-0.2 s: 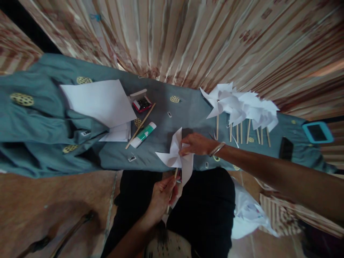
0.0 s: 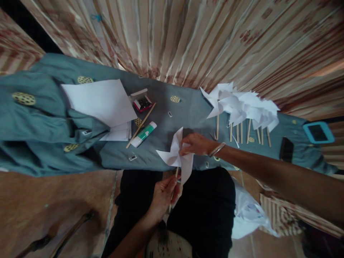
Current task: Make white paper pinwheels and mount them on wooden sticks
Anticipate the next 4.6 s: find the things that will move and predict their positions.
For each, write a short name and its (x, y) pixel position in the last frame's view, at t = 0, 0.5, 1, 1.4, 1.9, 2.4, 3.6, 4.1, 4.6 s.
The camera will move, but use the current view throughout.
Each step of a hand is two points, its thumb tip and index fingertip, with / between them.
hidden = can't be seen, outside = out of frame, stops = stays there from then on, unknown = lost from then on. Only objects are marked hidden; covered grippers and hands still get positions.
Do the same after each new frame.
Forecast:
white paper pinwheel on a wooden stick: (180, 155) (180, 154) (180, 154) (180, 155) (179, 154) (180, 152) (182, 152) (182, 151) (185, 149)
left hand: (179, 176)/(183, 181) (183, 177)/(183, 188) (181, 180)/(180, 178) (177, 179)/(178, 180) (179, 177)/(179, 180) (180, 178)/(181, 179) (183, 180)/(181, 176) (184, 179)/(182, 173) (190, 183)/(187, 174)
right hand: (180, 153)/(184, 152) (179, 153)/(183, 152) (181, 154)/(182, 149) (181, 154)/(183, 150) (181, 153)/(183, 153) (180, 152)/(182, 152) (187, 143)/(190, 147) (204, 145)/(203, 134) (195, 189)/(193, 172)

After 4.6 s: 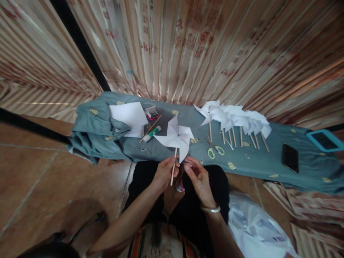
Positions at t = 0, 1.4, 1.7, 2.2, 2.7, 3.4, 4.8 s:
white paper pinwheel on a wooden stick: (177, 138) (182, 133) (182, 133) (184, 134) stops
left hand: (179, 157)/(180, 159) (181, 160)/(180, 155) (181, 161)/(179, 155) (183, 162)/(180, 156) (183, 162)/(181, 156) (183, 162)/(181, 156) (182, 166)/(180, 159)
right hand: (185, 166)/(185, 158) (173, 175)/(173, 179) (177, 172)/(176, 173) (188, 156)/(192, 150) (188, 156)/(191, 150) (185, 156)/(188, 150) (203, 141)/(200, 139)

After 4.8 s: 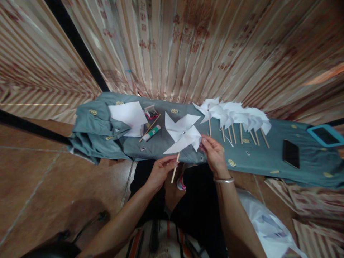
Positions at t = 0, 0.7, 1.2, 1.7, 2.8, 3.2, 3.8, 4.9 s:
right hand: (202, 138)/(199, 137) (193, 148)/(191, 149) (189, 149)/(189, 151) (183, 153)/(183, 153) (201, 141)/(202, 139) (196, 144)/(196, 147) (188, 148)/(187, 153) (207, 135)/(209, 133)

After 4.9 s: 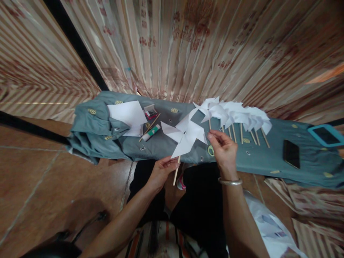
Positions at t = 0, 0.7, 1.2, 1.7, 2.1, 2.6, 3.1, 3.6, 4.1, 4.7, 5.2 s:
white paper pinwheel on a wooden stick: (184, 135) (185, 134) (188, 133) (189, 132) (192, 132) (191, 133) stops
left hand: (182, 165)/(180, 157) (183, 165)/(181, 157) (186, 162)/(183, 155) (189, 161)/(184, 154) (191, 161)/(186, 155) (190, 161)/(186, 154) (190, 161)/(187, 155) (188, 163)/(185, 156) stops
right hand: (208, 135)/(209, 132) (204, 138)/(206, 137) (205, 142)/(205, 144) (202, 146)/(201, 148) (199, 149)/(198, 151) (192, 151)/(192, 154) (188, 151)/(190, 156) (212, 149)/(210, 150) (209, 145)/(209, 144) (203, 151)/(203, 150) (196, 154)/(198, 148)

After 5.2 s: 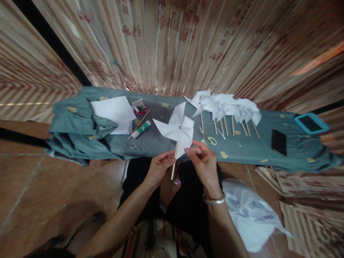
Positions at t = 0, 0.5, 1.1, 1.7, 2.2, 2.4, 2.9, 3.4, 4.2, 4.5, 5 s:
white paper pinwheel on a wooden stick: (180, 130) (180, 129) (178, 127) (184, 118) (197, 103) (197, 102) (195, 104) stops
square sheet of white paper: (117, 112) (117, 112) (117, 112) (117, 112) (117, 112) (117, 112) (117, 112) (117, 112) (111, 110) (111, 109) (112, 93)
left hand: (179, 159)/(177, 152) (180, 159)/(178, 152) (179, 155)/(176, 149) (186, 142)/(183, 138) (178, 146)/(176, 141) (172, 150)/(170, 145) (167, 151)/(166, 146) (137, 133)/(139, 130) (131, 121)/(131, 114) (127, 117)/(130, 118) (122, 115)/(123, 114)
right hand: (185, 149)/(189, 143) (179, 150)/(182, 144) (188, 149)/(186, 149) (180, 149)/(179, 152) (194, 127)/(195, 132) (195, 123)/(196, 128) (195, 124)/(196, 128) (194, 130)/(194, 131) (172, 139)/(171, 141) (172, 138)/(171, 140) (177, 136)/(176, 136)

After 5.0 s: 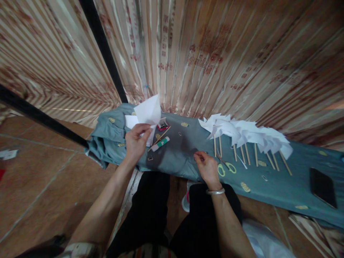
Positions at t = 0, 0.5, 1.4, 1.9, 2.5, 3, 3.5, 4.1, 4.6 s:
square sheet of white paper: (149, 112) (194, 155) (193, 154) (189, 151) (187, 149) (187, 148) (187, 149) (188, 149) (191, 151)
left hand: (152, 130)/(152, 129) (193, 172)/(197, 173) (177, 166)/(181, 157) (184, 168)/(189, 159) (189, 177)/(190, 160) (189, 176)/(189, 160) (190, 176)/(189, 160) (189, 176)/(189, 159) (184, 178)/(187, 161)
right hand: (195, 155)/(193, 155) (211, 169)/(206, 159) (201, 154)/(199, 152) (195, 149)/(193, 147) (193, 147)/(192, 144) (193, 147)/(191, 142) (192, 146)/(191, 142) (190, 154)/(196, 144) (209, 154)/(215, 146)

